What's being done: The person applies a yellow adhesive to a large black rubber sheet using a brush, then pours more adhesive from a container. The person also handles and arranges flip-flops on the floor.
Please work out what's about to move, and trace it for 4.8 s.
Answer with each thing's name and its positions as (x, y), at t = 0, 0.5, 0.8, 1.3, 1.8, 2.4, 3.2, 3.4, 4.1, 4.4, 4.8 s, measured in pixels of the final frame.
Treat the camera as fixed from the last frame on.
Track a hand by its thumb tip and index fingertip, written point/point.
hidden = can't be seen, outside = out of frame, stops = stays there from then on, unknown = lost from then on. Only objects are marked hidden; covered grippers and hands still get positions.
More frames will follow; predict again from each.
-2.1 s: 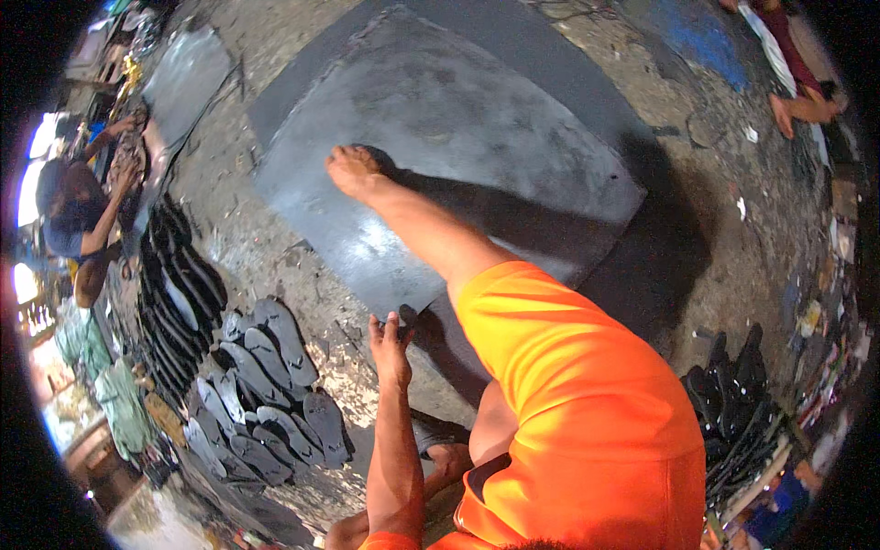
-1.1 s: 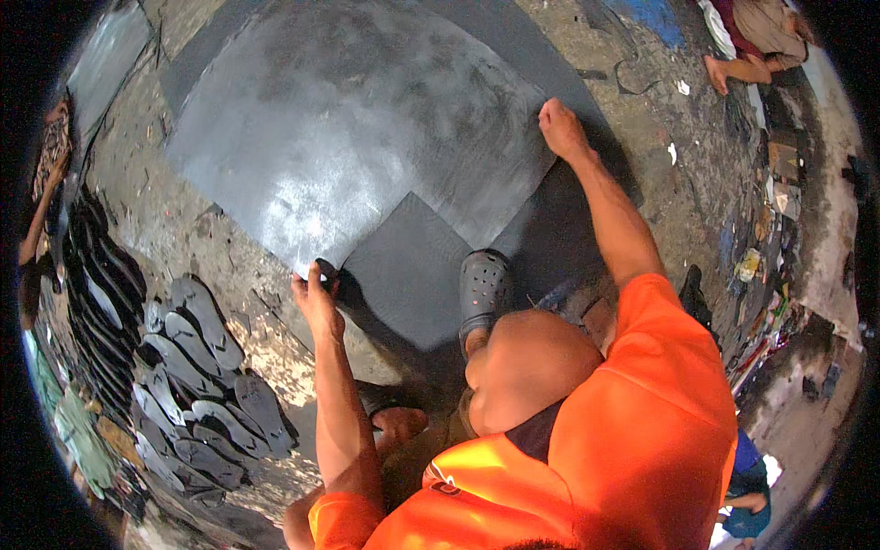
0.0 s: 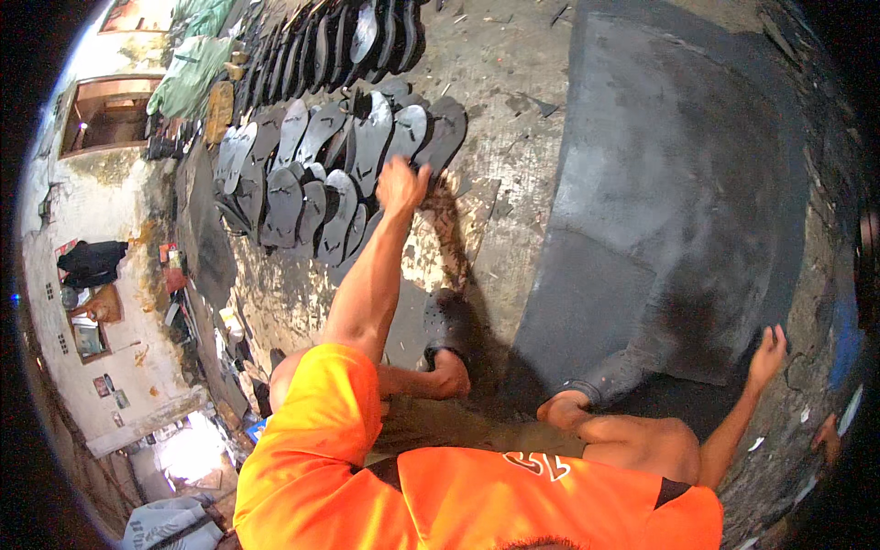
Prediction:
black flip-flop: (440, 137) (557, 127) (650, 189) (622, 228) stops
black flip-flop: (371, 137) (371, 137) (371, 137) (371, 137) (371, 137) (371, 137) (322, 55) (421, 92) (472, 176) stops
left hand: (426, 170)/(405, 162) (510, 158)/(519, 155) (561, 125)/(587, 145) (563, 203)/(559, 197) (561, 203)/(555, 190) (376, 135)/(344, 128) (293, 85)/(300, 77) (389, 121)/(392, 109) (415, 171)/(385, 143) (412, 152)/(379, 141) (403, 144)/(377, 129)
right hand: (769, 330)/(778, 325) (701, 209)/(716, 180) (703, 226)/(704, 204) (661, 247)/(667, 227) (661, 243)/(678, 226) (700, 262)/(701, 245) (601, 107)/(588, 79) (488, 120)/(469, 98) (529, 137)/(522, 125) (580, 130)/(572, 122) (552, 115)/(542, 107)

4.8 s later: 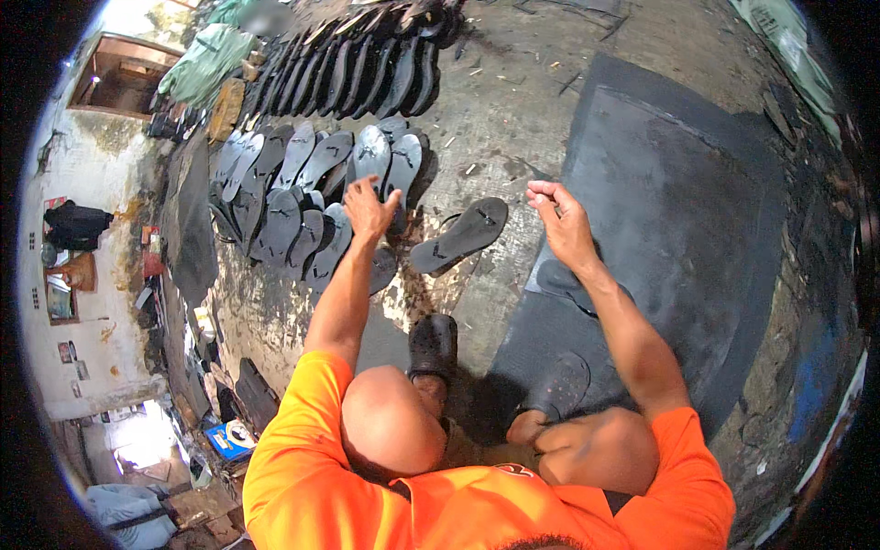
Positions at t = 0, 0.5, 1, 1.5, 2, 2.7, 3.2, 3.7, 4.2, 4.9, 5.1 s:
black flip-flop: (459, 235) (459, 235) (459, 235) (459, 235) (459, 235) (459, 235) (459, 235) (459, 235) (533, 273) (570, 267) (572, 267)
black flip-flop: (403, 170) (403, 183) (495, 144) (593, 183) (580, 180) (621, 253) (603, 261) (601, 262) (606, 254) stops
black flip-flop: (370, 161) (367, 162) (388, 166) (442, 156) (431, 169) stops
left hand: (395, 194)/(373, 176) (377, 204)/(362, 168) (440, 155)/(455, 165) (429, 173)/(430, 170) (543, 207)/(535, 233) (558, 220)/(554, 213) (555, 241)/(547, 233) (527, 215)/(519, 194) (567, 236)/(570, 239) (528, 239)/(534, 233) (526, 236)/(534, 231)
right hand: (537, 195)/(530, 185) (412, 162)/(422, 159) (536, 121)/(529, 118) (638, 169)/(631, 158) (629, 161)/(618, 149) (670, 272)/(672, 254) (644, 275)/(649, 261) (652, 282)/(667, 274) (596, 277)/(585, 231) (613, 294)/(626, 269) (635, 287)/(629, 265)

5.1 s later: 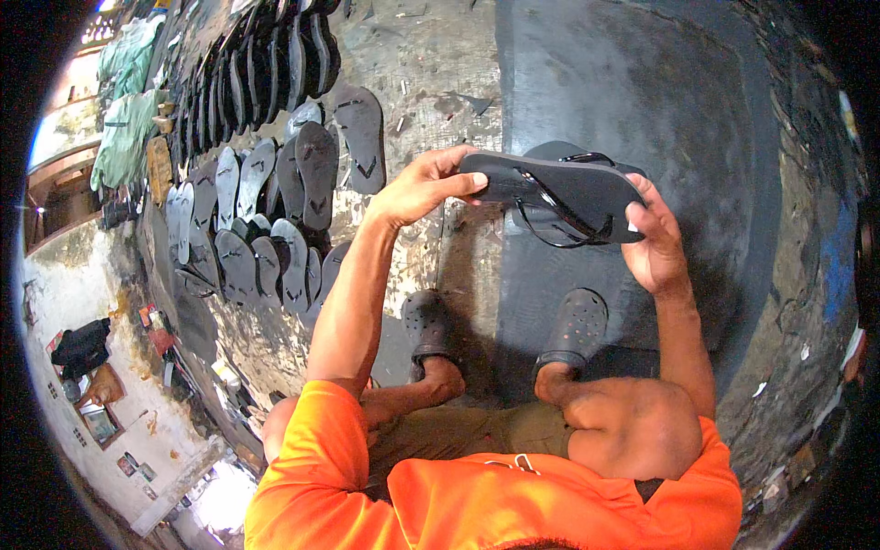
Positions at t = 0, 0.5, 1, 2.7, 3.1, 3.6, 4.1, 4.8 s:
black flip-flop: (553, 195) (500, 195) (483, 207) (439, 90) (532, 119) (585, 129) (579, 134) (586, 131)
left hand: (483, 179)/(493, 168) (427, 168)/(414, 144) (419, 178)/(401, 145) (362, 106)/(371, 102) (450, 104)/(453, 90) (525, 120)/(508, 110) (524, 128)/(505, 127) (342, 153)/(312, 154)
right hand: (636, 206)/(621, 178) (592, 243)/(580, 223) (568, 264)/(572, 252) (516, 314)/(525, 308) (639, 160)/(629, 147) (635, 133)/(636, 124) (627, 147)/(645, 143) (528, 300)/(522, 282)

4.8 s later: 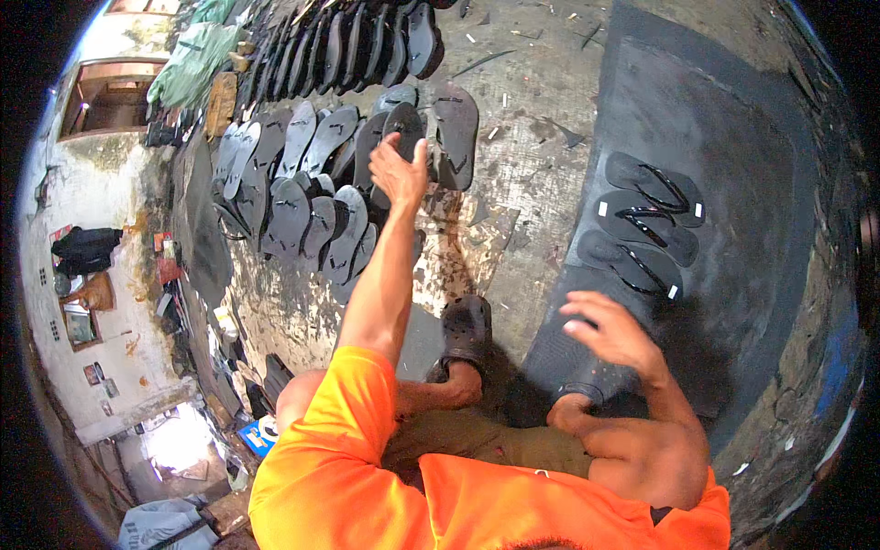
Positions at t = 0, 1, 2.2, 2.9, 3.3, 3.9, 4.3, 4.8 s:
black flip-flop: (455, 135) (455, 135) (455, 135) (455, 135) (455, 135) (491, 146) (498, 131) (498, 131)
black flip-flop: (371, 148) (386, 136) (663, 158) stops
black flip-flop: (401, 142) (401, 142) (401, 142) (504, 144) (640, 215) (633, 281) (718, 215) (692, 108)
left hand: (424, 144)/(394, 136) (383, 133)/(379, 127) (609, 137)/(596, 135) (472, 171)/(454, 132) (540, 200)/(533, 149) (465, 174)/(450, 159) (595, 177)/(596, 172) (615, 94)/(603, 89)
right hand: (573, 328)/(569, 311) (624, 247)/(620, 232) (700, 175)/(703, 163) (717, 185)/(723, 173) (618, 218)/(614, 192) (623, 318)/(617, 305) (697, 235)/(697, 218) (705, 138)/(711, 124)

